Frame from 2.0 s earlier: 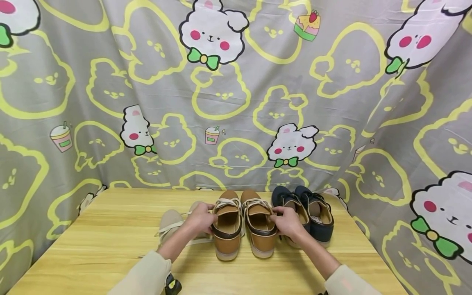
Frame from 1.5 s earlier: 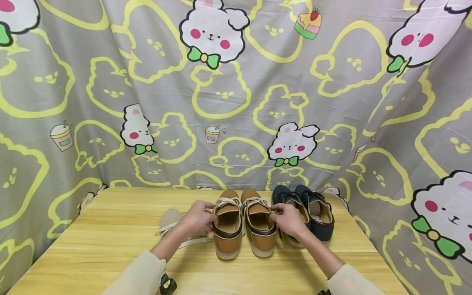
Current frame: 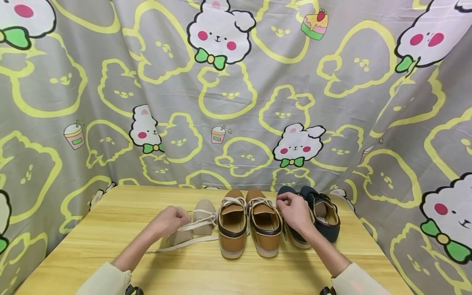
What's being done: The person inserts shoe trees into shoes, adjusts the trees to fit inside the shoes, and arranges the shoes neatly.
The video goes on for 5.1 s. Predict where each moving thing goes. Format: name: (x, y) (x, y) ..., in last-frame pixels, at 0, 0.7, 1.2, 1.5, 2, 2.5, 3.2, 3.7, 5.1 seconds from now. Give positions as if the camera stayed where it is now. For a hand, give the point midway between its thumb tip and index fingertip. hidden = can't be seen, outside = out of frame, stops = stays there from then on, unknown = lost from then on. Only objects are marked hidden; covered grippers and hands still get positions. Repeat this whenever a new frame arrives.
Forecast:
beige shoe tree: (179, 234) (189, 222) (187, 221) (187, 219) (184, 215) (180, 209) (181, 206) (180, 205) (189, 203)
left hand: (182, 225) (185, 225) (184, 225) (183, 223) (176, 217) (172, 212) (174, 209) (177, 207) (182, 205)
right hand: (278, 201) (280, 201) (279, 202) (279, 202) (278, 202) (274, 201) (257, 203) (242, 206) (237, 217)

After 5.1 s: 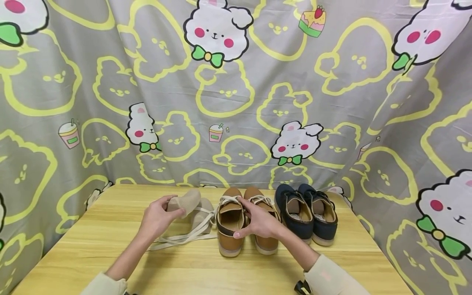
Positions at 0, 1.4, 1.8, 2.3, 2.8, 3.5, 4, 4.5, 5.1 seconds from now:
tan lace-up shoe: (230, 224) (231, 234) (231, 238) (230, 234) stops
beige shoe tree: (185, 202) (219, 213) (222, 221) (225, 217) (227, 214) (230, 216) stops
left hand: (180, 205) (210, 212) (213, 220) (219, 216) (225, 216) (228, 215) (227, 216) (228, 208) (230, 207)

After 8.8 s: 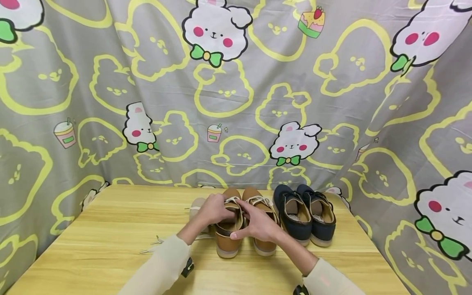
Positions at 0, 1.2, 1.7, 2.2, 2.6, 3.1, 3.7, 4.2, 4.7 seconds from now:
left hand: (232, 214) (226, 214) (223, 212) (224, 210) (225, 210) (226, 211) (227, 211) (227, 209) (216, 204)

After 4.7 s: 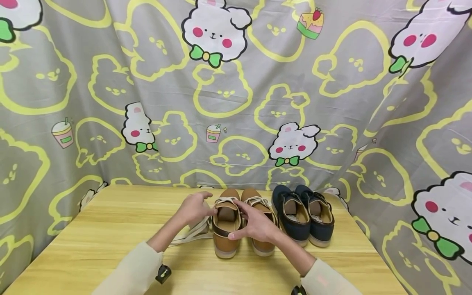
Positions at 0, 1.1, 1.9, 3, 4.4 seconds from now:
beige shoe tree: (198, 226) (198, 213) (195, 213) (187, 204) (192, 197)
left hand: (215, 205) (194, 211) (187, 217) (178, 201) (184, 196)

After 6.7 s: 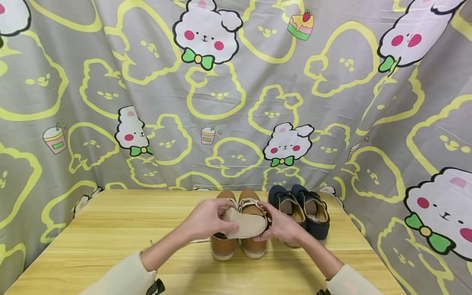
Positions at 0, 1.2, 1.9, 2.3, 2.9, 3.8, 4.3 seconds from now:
tan lace-up shoe: (254, 240) (253, 233) stops
beige shoe tree: (244, 225) (254, 216) (253, 217) stops
left hand: (238, 219) (253, 217) (253, 215) (251, 213) (251, 211) (251, 209) (252, 215)

